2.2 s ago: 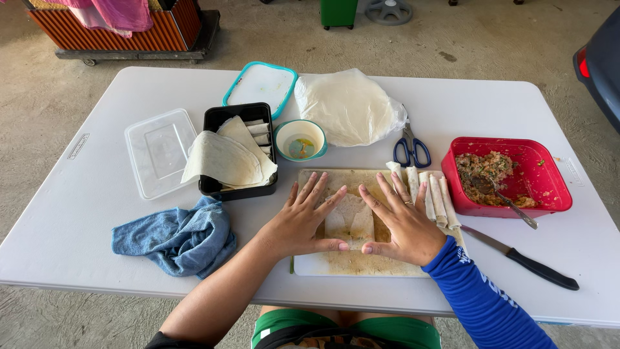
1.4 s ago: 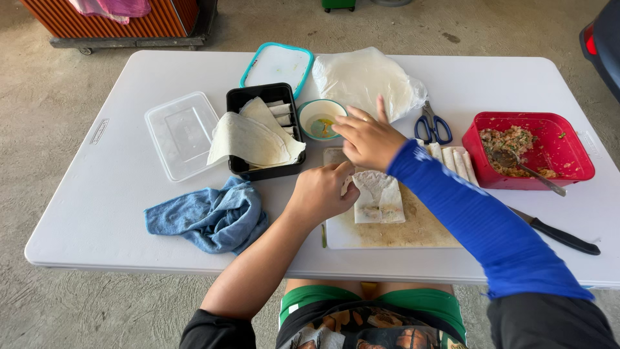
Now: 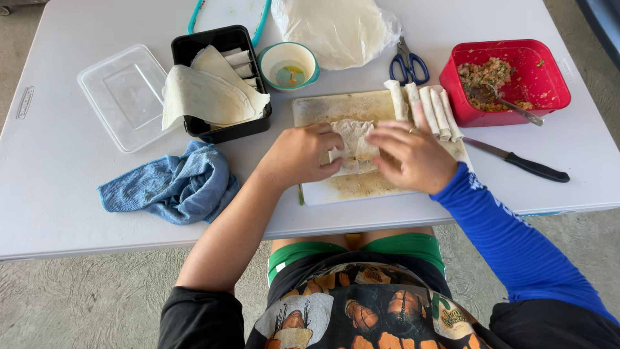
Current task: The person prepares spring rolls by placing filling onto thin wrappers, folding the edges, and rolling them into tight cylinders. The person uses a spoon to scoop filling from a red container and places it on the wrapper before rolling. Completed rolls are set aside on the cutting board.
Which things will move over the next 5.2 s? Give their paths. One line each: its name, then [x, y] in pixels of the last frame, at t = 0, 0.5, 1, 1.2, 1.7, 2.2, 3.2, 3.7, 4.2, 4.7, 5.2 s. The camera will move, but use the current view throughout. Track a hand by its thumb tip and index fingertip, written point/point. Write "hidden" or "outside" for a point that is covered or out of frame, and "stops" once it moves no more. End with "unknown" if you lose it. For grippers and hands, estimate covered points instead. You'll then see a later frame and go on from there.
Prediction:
left hand: [340, 162]/[337, 151] [346, 177]/[349, 163] [350, 171]/[348, 158] [350, 164]/[347, 159] [338, 174]/[347, 165] [339, 168]/[342, 162] [336, 165]/[339, 162] [340, 162]/[346, 157] [337, 174]/[348, 165] [341, 179]/[346, 157] [342, 177]/[348, 163]
right hand: [375, 161]/[371, 142] [373, 178]/[371, 170] [368, 167]/[371, 161] [366, 176]/[367, 155] [370, 173]/[366, 163] [365, 170]/[363, 161] [362, 170]/[361, 163] [363, 162]/[359, 158] [367, 161]/[361, 149] [364, 174]/[359, 162] [365, 175]/[359, 164]

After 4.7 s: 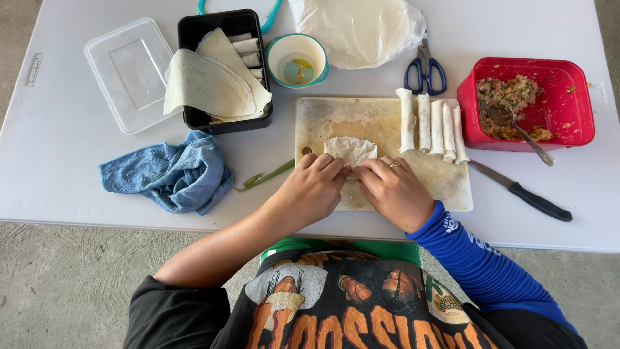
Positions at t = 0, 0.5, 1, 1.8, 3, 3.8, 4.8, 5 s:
spring roll in white wrapper: [350, 156] [349, 156] [350, 155] [349, 154] [348, 149] [346, 145] [348, 137] [346, 136]
left hand: [336, 187]/[345, 165] [339, 184]/[347, 171] [341, 172]/[338, 166] [337, 177]/[336, 165] [339, 160]/[346, 150] [333, 154]/[335, 145] [337, 143]/[340, 135] [337, 146]/[340, 134]
right hand: [361, 184]/[358, 170] [362, 184]/[357, 173] [363, 174]/[365, 163] [364, 169]/[365, 160] [359, 158]/[360, 151] [359, 155]/[359, 144] [360, 144]/[352, 133] [364, 143]/[355, 133]

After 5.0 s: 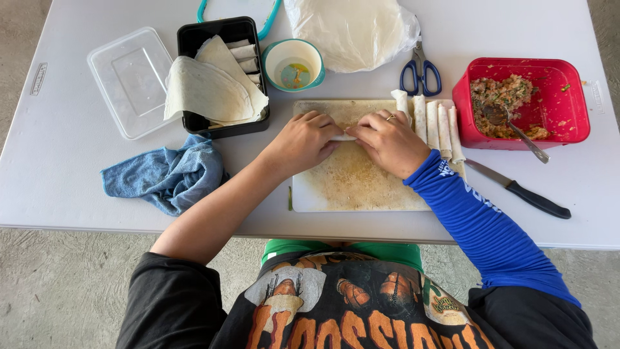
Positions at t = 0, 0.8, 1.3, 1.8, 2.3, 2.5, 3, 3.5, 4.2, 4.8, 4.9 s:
spring roll in white wrapper: [344, 138] [368, 141] [382, 127] [385, 125] [393, 126] [393, 128] [399, 116] stops
half-round thin wrapper: [205, 90] [205, 90] [205, 90] [205, 90] [205, 90] [205, 90] [205, 90] [205, 90] [368, 111] [353, 120] [351, 118]
left hand: [335, 148]/[338, 136] [371, 147]/[369, 136] [387, 118]/[375, 91] [385, 120]/[382, 93] [387, 120]/[389, 91] [393, 130]/[394, 105] [293, 100]/[294, 77] [187, 65]/[172, 56] [331, 131]/[341, 111] [332, 118]/[331, 119] [333, 118]/[331, 119]
right hand: [362, 144]/[352, 135] [379, 163]/[378, 151] [449, 109]/[451, 94] [445, 150]/[457, 130] [431, 157]/[446, 133] [420, 151]/[428, 130] [382, 152]/[394, 116] [352, 168]/[358, 116] [424, 77]/[419, 77] [348, 154]/[358, 141] [344, 160]/[356, 145]

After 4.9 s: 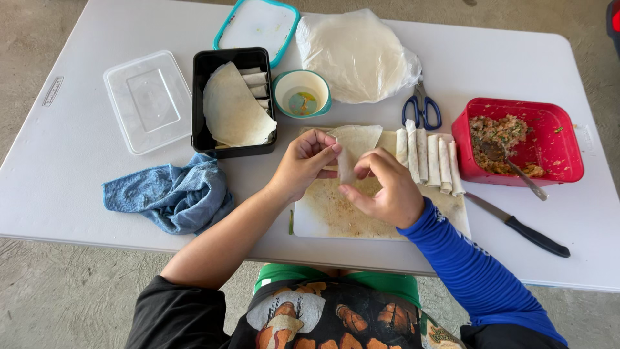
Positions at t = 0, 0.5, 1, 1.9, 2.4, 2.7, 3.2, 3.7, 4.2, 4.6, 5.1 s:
half-round thin wrapper: [355, 147] [353, 145] [354, 145] [335, 165] [335, 165] [335, 165] [335, 165] [342, 141] [344, 129] [354, 111] [355, 106]
left hand: [337, 146]/[335, 147] [345, 159]/[347, 162] [350, 168]/[347, 166] [283, 265]/[276, 225] [268, 244]/[280, 225] [267, 254]/[284, 235] [287, 207]/[290, 193] [337, 120]/[336, 99] [335, 98]/[334, 106] [328, 91]/[332, 94] [330, 97]/[332, 98]
right hand: [347, 187]/[359, 174] [358, 171]/[361, 165] [362, 170]/[363, 168] [395, 287]/[406, 238] [412, 268]/[408, 232] [416, 273]/[413, 237] [399, 211]/[414, 153] [369, 112]/[368, 93] [367, 89]/[372, 69] [363, 96]/[360, 89] [368, 88]/[384, 58]

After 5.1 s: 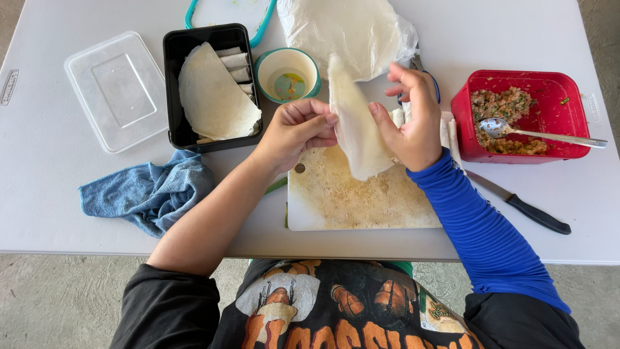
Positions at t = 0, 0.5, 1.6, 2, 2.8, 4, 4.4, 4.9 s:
half-round thin wrapper: [357, 124] [342, 127] [334, 130] [334, 132] [336, 134] [344, 140] [339, 142] [342, 146]
left hand: [328, 117]/[331, 117] [343, 136]/[347, 130] [346, 141]/[345, 141] [344, 142]/[342, 143] [344, 138]/[341, 139] [342, 142]/[339, 142] [343, 135]/[337, 140] [341, 140]/[333, 138]
right hand: [373, 107]/[392, 72] [358, 134]/[363, 126] [354, 136]/[354, 130] [353, 140]/[353, 134] [353, 142]/[356, 138] [357, 126]/[360, 124] [351, 136]/[355, 133] [345, 137]/[354, 121]

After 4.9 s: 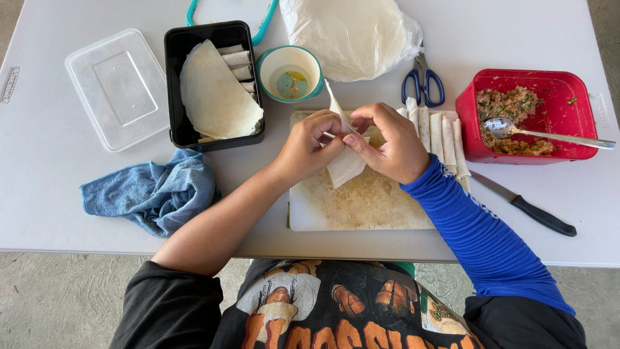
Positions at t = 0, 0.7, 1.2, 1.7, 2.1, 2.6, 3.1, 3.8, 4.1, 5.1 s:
half-round thin wrapper: [345, 145] [347, 153] [346, 160] [347, 163] [350, 165] [350, 154] [372, 105] [361, 143] [371, 127] [370, 130]
left hand: [344, 139]/[336, 137] [340, 156]/[332, 155] [349, 134]/[332, 138] [345, 140]/[332, 142] [343, 147]/[327, 147] [351, 136]/[345, 143] [341, 128]/[333, 139] [356, 136]/[347, 148] [353, 137]/[348, 146] [347, 135]/[341, 144]
right hand: [349, 137]/[358, 120] [355, 127]/[352, 116] [354, 134]/[351, 127] [354, 127]/[354, 120] [356, 129]/[352, 119] [364, 123]/[365, 121] [434, 71]/[428, 80] [401, 98]/[396, 98] [437, 74]/[432, 80] [438, 66]/[430, 72]

